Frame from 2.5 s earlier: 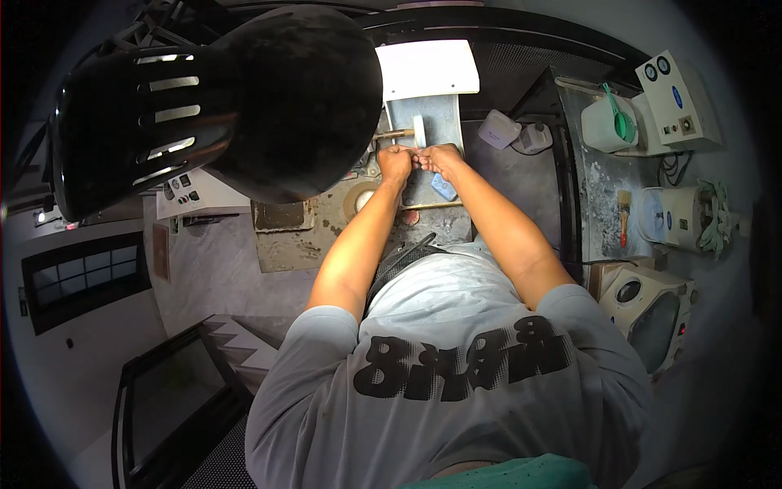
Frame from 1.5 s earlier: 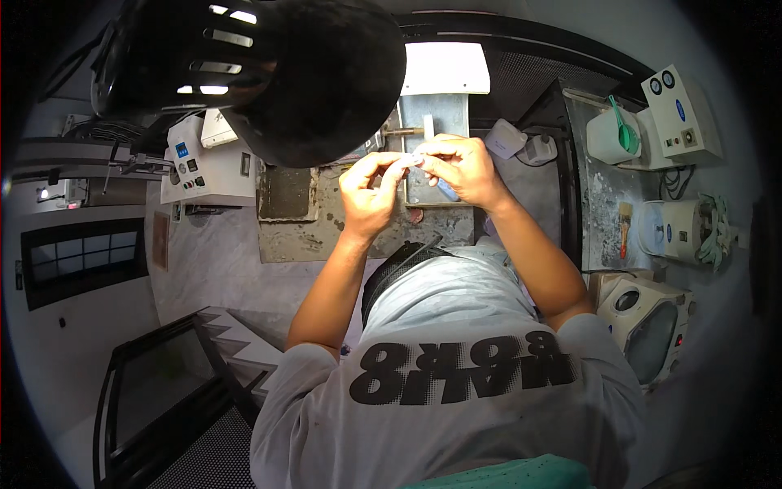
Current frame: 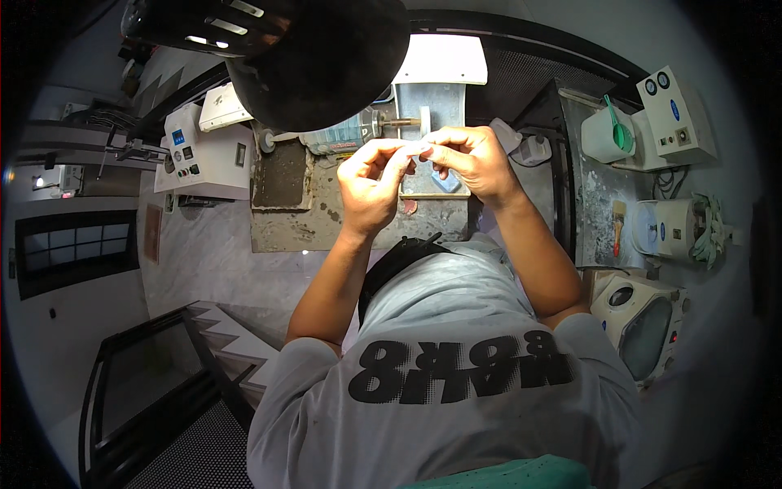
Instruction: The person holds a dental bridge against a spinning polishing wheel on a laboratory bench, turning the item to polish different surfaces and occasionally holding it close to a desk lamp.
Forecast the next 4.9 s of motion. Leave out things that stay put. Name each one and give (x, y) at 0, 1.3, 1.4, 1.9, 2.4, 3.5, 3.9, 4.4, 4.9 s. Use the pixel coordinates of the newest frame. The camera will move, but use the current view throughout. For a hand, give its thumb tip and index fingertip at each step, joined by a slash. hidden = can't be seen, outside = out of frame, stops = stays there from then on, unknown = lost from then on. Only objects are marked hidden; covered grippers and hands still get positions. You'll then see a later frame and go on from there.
left hand: (411, 154)/(415, 146) (413, 154)/(416, 150) (414, 155)/(417, 150) (419, 154)/(422, 152) (428, 147)/(433, 147) (422, 148)/(430, 146) stops

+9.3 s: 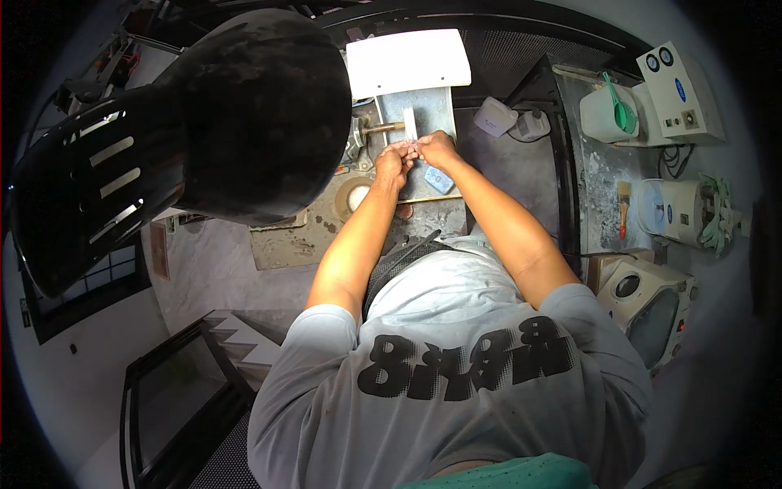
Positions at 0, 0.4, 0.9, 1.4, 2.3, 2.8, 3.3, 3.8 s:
small pinkish dental bridge: (413, 144) (421, 142) (420, 144) (421, 143) (416, 144) (416, 145) (416, 149) (418, 161)
left hand: (408, 144)/(410, 142) (417, 144)/(420, 142) (417, 144)/(421, 142) (416, 145)/(421, 143) (411, 145)/(416, 143) (412, 145)/(416, 143) (413, 150)/(417, 150) (419, 168)/(416, 162)
right hand: (418, 144)/(417, 150) (425, 143)/(423, 145) (424, 144)/(424, 150) (425, 146)/(423, 152) (419, 147)/(418, 152) (418, 145)/(419, 151) (420, 152)/(423, 160) (428, 170)/(426, 160)

